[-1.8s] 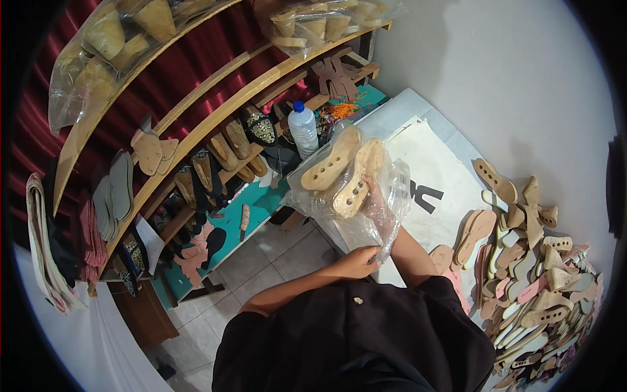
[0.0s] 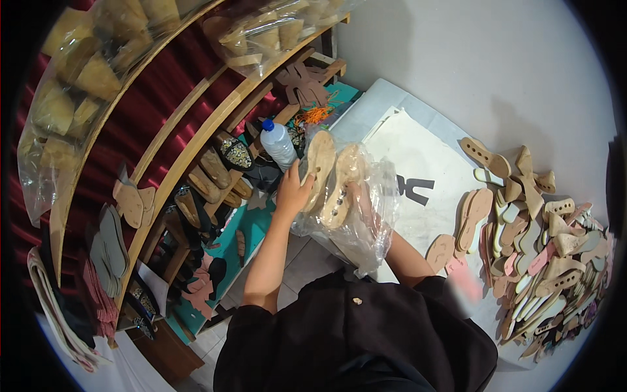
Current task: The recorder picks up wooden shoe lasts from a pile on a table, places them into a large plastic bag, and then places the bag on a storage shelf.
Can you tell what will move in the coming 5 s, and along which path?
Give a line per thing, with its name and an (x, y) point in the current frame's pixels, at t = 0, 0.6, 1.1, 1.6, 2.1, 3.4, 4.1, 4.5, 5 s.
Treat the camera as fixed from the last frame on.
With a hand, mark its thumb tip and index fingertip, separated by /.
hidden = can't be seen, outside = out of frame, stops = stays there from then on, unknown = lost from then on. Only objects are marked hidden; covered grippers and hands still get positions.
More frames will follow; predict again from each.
clear plastic bag: (355, 211) (358, 206) (356, 210) (364, 214) (360, 213) (363, 216) (362, 213) (365, 212) (368, 216)
left hand: (316, 180)/(301, 163) (372, 207)/(381, 188) (347, 218)/(356, 202) (353, 222)/(366, 208) (347, 223)/(355, 208) (323, 216)/(311, 192) (323, 215)/(312, 192) (324, 214)/(309, 194) (325, 214)/(307, 189)
right hand: (346, 183)/(339, 178) (384, 200)/(389, 196) (413, 213)/(412, 215) (409, 218)/(422, 203) (382, 233)/(381, 230) (354, 238)/(357, 232) (339, 234)/(339, 220) (339, 233)/(340, 217) (357, 243)/(355, 226)

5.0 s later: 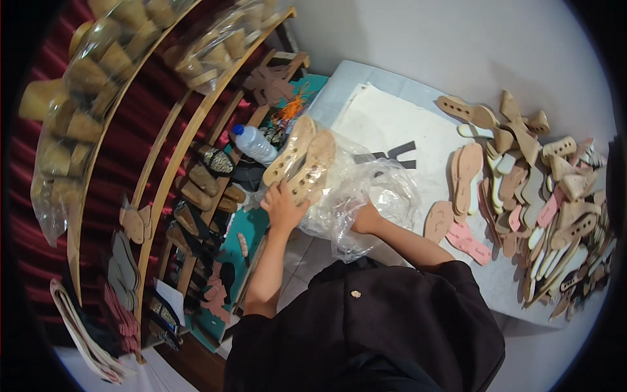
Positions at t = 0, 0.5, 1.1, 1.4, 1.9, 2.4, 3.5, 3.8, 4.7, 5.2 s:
wooden wedge sole with holes: (466, 113) (466, 113) (466, 113) (466, 113) (466, 113) (465, 110) (465, 175) (467, 176) (469, 227) (456, 240)
wooden wedge sole with holes: (504, 139) (504, 139) (504, 139) (504, 139) (504, 139) (504, 139) (502, 148) (500, 148) (500, 216) (507, 241)
left hand: (307, 201)/(285, 180) (360, 217)/(351, 204) (395, 214)/(382, 196) (419, 198)/(399, 163) (471, 186)/(470, 168) (460, 182)/(458, 170) (458, 210)/(443, 192) (459, 211)/(448, 190) (456, 250)/(455, 212) (435, 249)/(440, 211)
right hand: (347, 223)/(342, 207) (423, 210)/(428, 205) (439, 189)/(443, 184) (498, 190)/(511, 183) (516, 149)/(525, 139) (484, 130)/(489, 127) (496, 146)/(505, 140) (503, 162)/(511, 153) (479, 255)/(498, 250) (509, 285)/(525, 268)

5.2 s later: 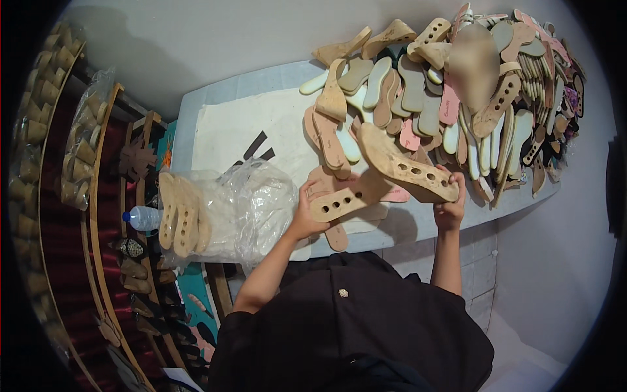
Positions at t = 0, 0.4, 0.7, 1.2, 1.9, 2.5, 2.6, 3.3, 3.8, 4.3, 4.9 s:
clear plastic bag: (237, 211) (237, 211) (237, 211) (237, 211) (237, 211) (237, 211) (237, 211) (212, 216) (222, 218) (225, 223) (231, 218)
wooden wedge sole with holes: (348, 199) (341, 220) (344, 225) (347, 228) (350, 233) (300, 207) (303, 214) (245, 227) (209, 235) hidden hidden
wooden wedge sole with holes: (407, 167) (357, 202) (357, 208) (357, 208) (357, 218) (322, 190) (315, 197) (224, 196) (198, 206) (199, 228) (215, 219)
left hand: (332, 220)/(316, 181) (326, 230)/(304, 193) (325, 233)/(305, 195) (329, 219)/(316, 200) (328, 216)/(320, 195) (255, 238)/(226, 220) (248, 242)/(227, 229) (245, 251)/(210, 242) (271, 268)/(269, 260) (253, 245)/(230, 219) (247, 259)/(234, 239)
right hand: (441, 209)/(450, 180) (404, 220)/(404, 191) (402, 215)/(400, 196) (409, 216)/(391, 199) (357, 225)/(339, 211) (315, 187)/(307, 194) (306, 197)/(306, 204) (223, 194)/(223, 204) (202, 197)/(202, 208) (207, 215)/(203, 221) (217, 211)/(225, 202)

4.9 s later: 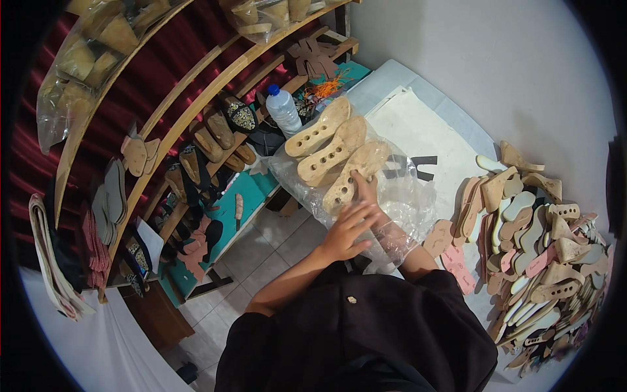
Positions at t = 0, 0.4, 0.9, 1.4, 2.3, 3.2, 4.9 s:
wooden wedge sole with holes: (355, 177) (359, 179) (354, 171) (353, 168) (350, 164) (348, 170) (348, 170)
left hand: (369, 239)/(375, 215) (316, 210)/(304, 192) (328, 202)/(323, 183) (334, 200)/(335, 183) (333, 203)/(331, 184) (396, 213)/(398, 185) (506, 267)/(518, 245)
right hand: (357, 172)/(362, 170) (356, 191)/(347, 194) (344, 181)/(352, 183) (350, 181)/(360, 183) (337, 195)/(351, 181) (412, 240)/(409, 223) (542, 282)/(551, 292)

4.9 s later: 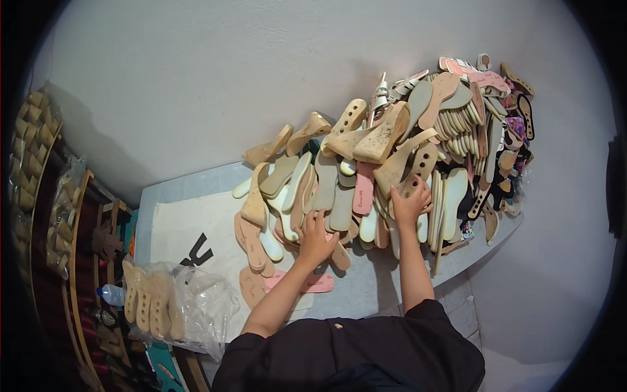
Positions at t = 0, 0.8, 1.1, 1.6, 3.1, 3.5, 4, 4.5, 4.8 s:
yellowish wooden wedge sole: (255, 199) (255, 199) (255, 199) (255, 199) (247, 252) (224, 262) stops
wooden wedge sole with holes: (419, 171) (427, 219) (343, 242) (336, 205) (342, 205) (317, 250) (279, 253) (324, 251) (293, 290)
wooden wedge sole with holes: (398, 165) (363, 193) (301, 261) (284, 282) (284, 282) (284, 282) (284, 282) (281, 296) (280, 316)
left hand: (337, 235)/(324, 211) (345, 223)/(339, 212) (292, 278)/(288, 276) (277, 257)/(261, 245) (282, 265)/(266, 244) (298, 269)/(267, 230) (273, 297)/(256, 261) (280, 311)/(259, 280) (279, 319)/(261, 288)
right hand: (398, 190)/(421, 181) (425, 228)/(422, 219) (359, 241)/(359, 231) (333, 218)/(336, 198) (356, 237)/(375, 226) (337, 214)/(358, 191) (327, 216)/(327, 209) (370, 225)/(368, 222) (333, 259)/(330, 258)

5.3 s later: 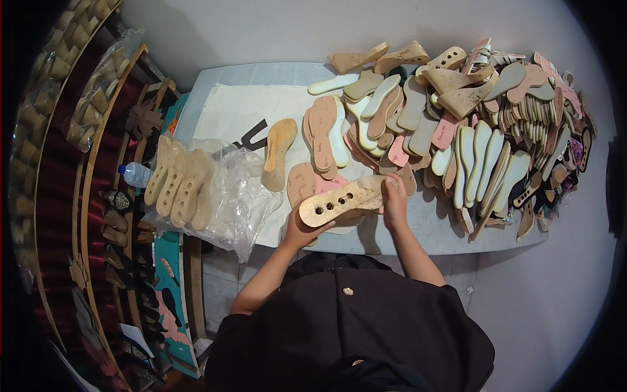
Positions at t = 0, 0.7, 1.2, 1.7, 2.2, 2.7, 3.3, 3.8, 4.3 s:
clear plastic bag: (218, 194) (218, 194) (218, 194) (218, 194) (218, 194) (218, 194) (218, 194) (208, 185) (202, 187)
wooden wedge sole with holes: (343, 201) (340, 221) (345, 213) (343, 199) (358, 193) (357, 193) (337, 165) (278, 221) hidden
wooden wedge sole with holes: (341, 218) (347, 207) (355, 196) (356, 199) (360, 205) (363, 214) (355, 189) (272, 220) (220, 197)
left hand: (332, 224)/(318, 200) (352, 165)/(347, 159) (329, 225)/(323, 189) (327, 208)/(317, 190) (357, 218)/(344, 215) (354, 224)/(339, 202) (350, 210)/(326, 173) (235, 206)/(214, 182) (232, 229)/(203, 214)
right hand: (390, 180)/(387, 176) (371, 197)/(383, 173) (379, 192)/(389, 179) (376, 190)/(387, 171) (377, 194)/(385, 185) (357, 219)/(351, 216) (360, 192)/(343, 174) (285, 207)/(283, 211) (245, 178)/(240, 184)

